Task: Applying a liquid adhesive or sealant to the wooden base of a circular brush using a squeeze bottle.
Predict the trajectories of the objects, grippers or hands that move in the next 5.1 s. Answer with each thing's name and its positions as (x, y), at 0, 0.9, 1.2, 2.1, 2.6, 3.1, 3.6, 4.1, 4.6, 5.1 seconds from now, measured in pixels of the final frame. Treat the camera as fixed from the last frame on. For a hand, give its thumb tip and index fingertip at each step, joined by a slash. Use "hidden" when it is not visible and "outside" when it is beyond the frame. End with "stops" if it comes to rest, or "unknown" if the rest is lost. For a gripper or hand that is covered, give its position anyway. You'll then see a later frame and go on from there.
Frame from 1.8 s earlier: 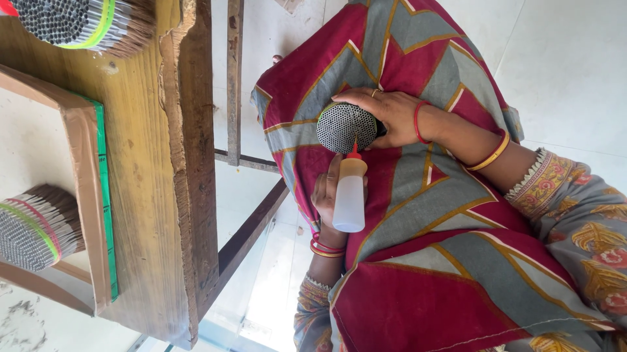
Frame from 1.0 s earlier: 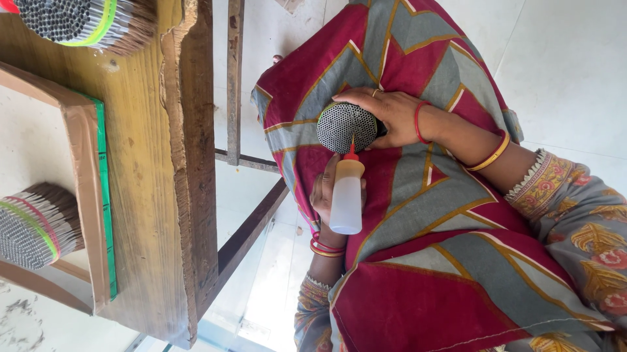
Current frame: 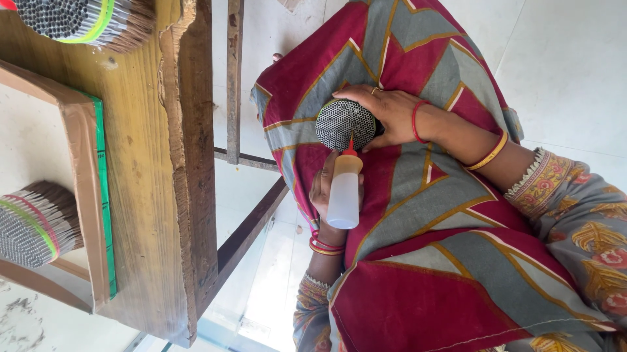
translucent squeeze bottle with red nozzle: (345, 189) (350, 193) (352, 194) (349, 194) (349, 194) (349, 196) (348, 196) (347, 197) (333, 185) (339, 172)
left hand: (363, 170)/(340, 155) (368, 176)/(340, 156) (367, 174)/(345, 162) (367, 176)/(343, 160) (367, 178)/(342, 159) (365, 178)/(346, 164) (365, 178)/(346, 165) (365, 179)/(345, 165) (351, 164)/(336, 152) (355, 150)/(336, 142)

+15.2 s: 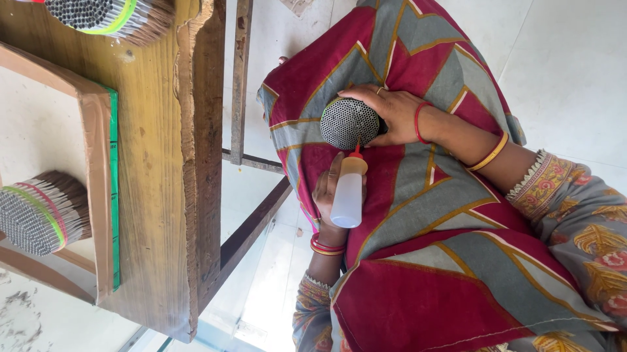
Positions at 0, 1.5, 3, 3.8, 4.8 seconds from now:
translucent squeeze bottle with red nozzle: (349, 191) (350, 194) (331, 173) (338, 171) (338, 174)
left hand: (366, 172)/(344, 158) (366, 176)/(344, 161) (351, 152)/(330, 137) (355, 151)/(335, 141) (353, 154)/(336, 144)

